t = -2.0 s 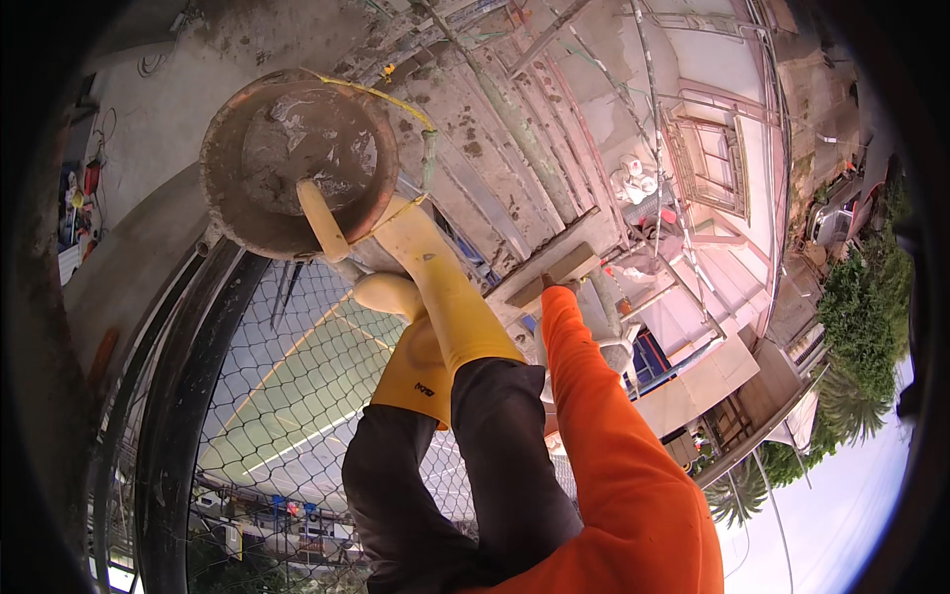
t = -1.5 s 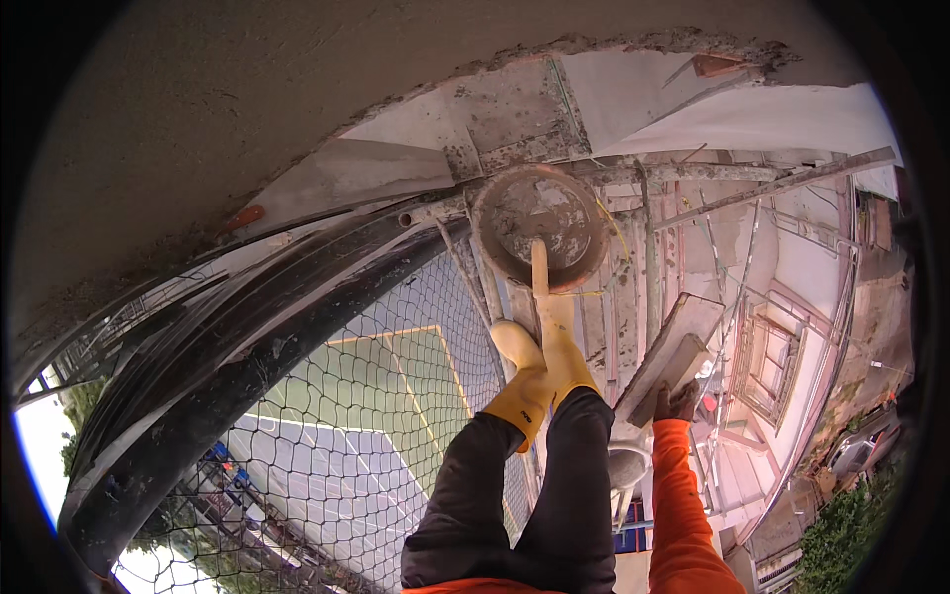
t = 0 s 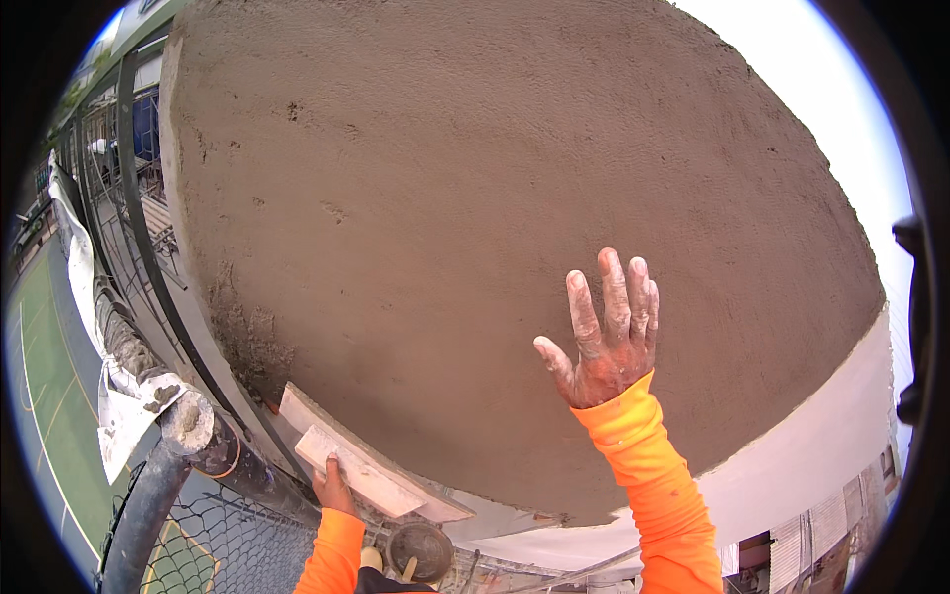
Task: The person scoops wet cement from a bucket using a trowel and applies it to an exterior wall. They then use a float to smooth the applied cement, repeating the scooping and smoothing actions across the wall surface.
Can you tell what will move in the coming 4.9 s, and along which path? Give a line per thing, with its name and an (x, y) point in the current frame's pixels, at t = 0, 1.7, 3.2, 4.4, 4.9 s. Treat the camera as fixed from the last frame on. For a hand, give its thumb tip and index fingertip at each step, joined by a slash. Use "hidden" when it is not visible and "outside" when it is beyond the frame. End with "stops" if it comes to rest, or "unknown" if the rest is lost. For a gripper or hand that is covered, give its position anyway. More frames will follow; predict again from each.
wooden plastering float: (367, 465) (367, 397) (306, 390) (341, 405) (261, 304)
left hand: (328, 457)/(327, 448) (329, 382)/(326, 393) (269, 370)/(269, 389) (320, 400)/(311, 403) (238, 291)/(210, 297)
right hand: (539, 345)/(568, 281) (508, 350)/(541, 293) (464, 406)/(491, 359) (522, 546)/(523, 520) (519, 568)/(523, 548)

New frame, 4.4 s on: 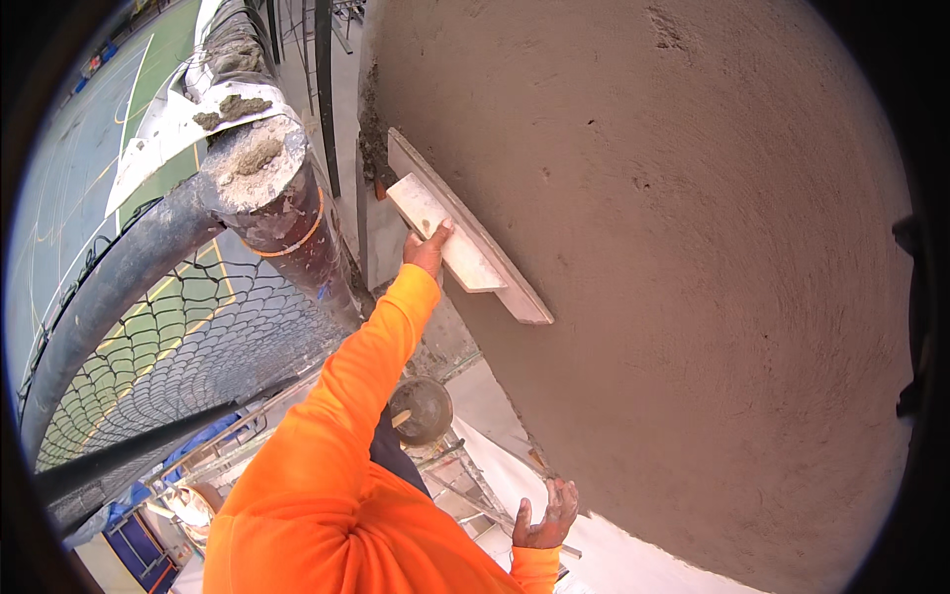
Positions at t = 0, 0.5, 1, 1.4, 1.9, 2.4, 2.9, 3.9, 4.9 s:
wooden plastering float: (460, 235) (439, 80) (404, 100) (411, 134) (405, 88) (401, 161) (449, 236) (405, 179) (410, 156)
left hand: (448, 220)/(433, 216) (426, 54)/(385, 47) (382, 71)/(362, 77) (395, 117)/(366, 119) (382, 62)/(362, 68) (384, 137)/(369, 145) (437, 227)/(408, 227) (388, 156)/(374, 163) (391, 130)/(375, 136)
right hand: (526, 504)/(550, 485) (496, 507)/(514, 492) (491, 504)/(509, 488) (484, 513)/(499, 497) (498, 497)/(513, 483) (488, 510)/(501, 495) (469, 528)/(484, 515) (498, 518)/(512, 507) (499, 523)/(513, 508)

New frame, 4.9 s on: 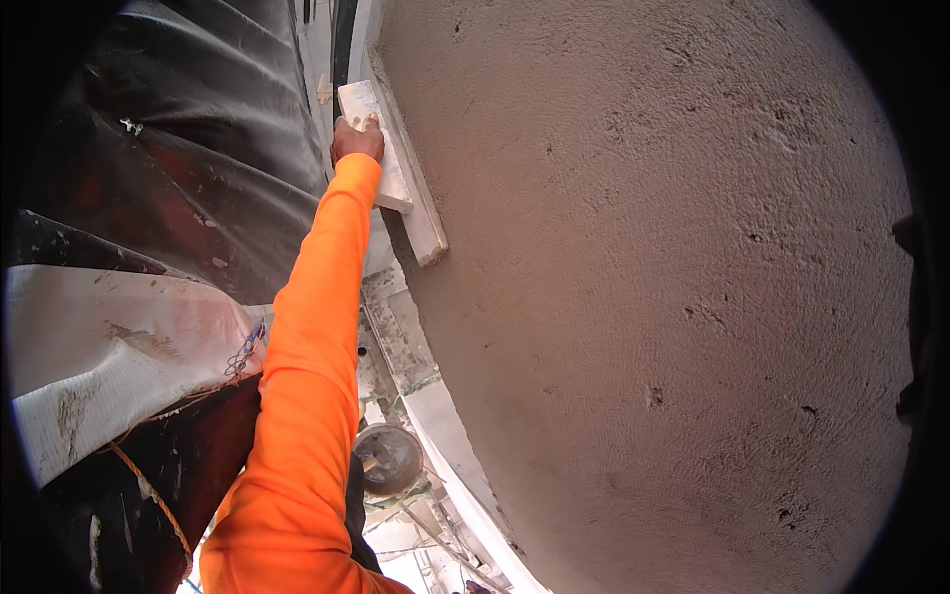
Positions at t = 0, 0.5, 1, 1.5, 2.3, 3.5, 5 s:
wooden plastering float: (396, 156) (442, 211) (402, 123) (413, 227) (393, 132) (450, 256) (490, 327)
left hand: (374, 115)/(353, 121) (440, 196)/(378, 168) (384, 83)/(346, 79) (395, 200)/(356, 195) (372, 89)/(348, 98) (440, 244)/(388, 221) (486, 325)/(427, 285)
right hand: (449, 593)/(466, 581) (452, 585)/(467, 573) (458, 578)/(472, 567) (446, 581)/(461, 570) (454, 582)/(471, 570) (431, 582)/(445, 573) (449, 585)/(464, 576)

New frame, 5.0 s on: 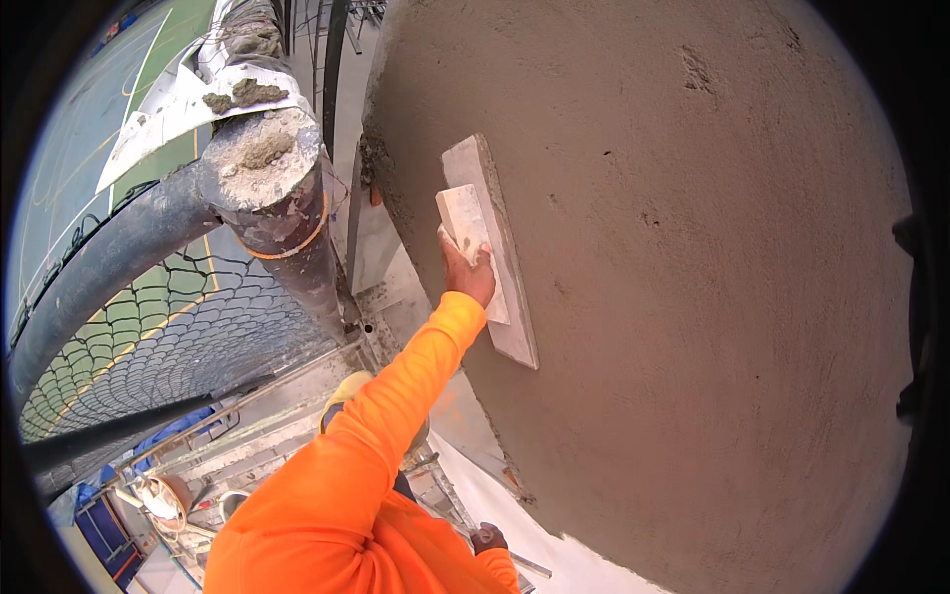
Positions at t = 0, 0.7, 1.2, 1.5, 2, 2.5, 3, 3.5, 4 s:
wooden plastering float: (485, 252) (498, 253) (490, 351) (457, 261) (600, 98) (458, 124) (456, 264) (477, 441) (430, 443)
left hand: (483, 249)/(442, 230) (501, 262)/(456, 232) (477, 338)/(444, 344) (438, 240)/(407, 250) (584, 148)/(527, 81) (457, 119)/(410, 95) (444, 253)/(409, 253) (465, 420)/(444, 421) (409, 411)/(414, 415)
right hand: (469, 533)/(482, 526) (475, 515)/(487, 505) (470, 531)/(482, 527) (456, 509)/(470, 501) (465, 502)/(478, 492) (464, 514)/(479, 505) (452, 512)/(465, 507) (442, 523)/(457, 522) (446, 535)/(454, 531)

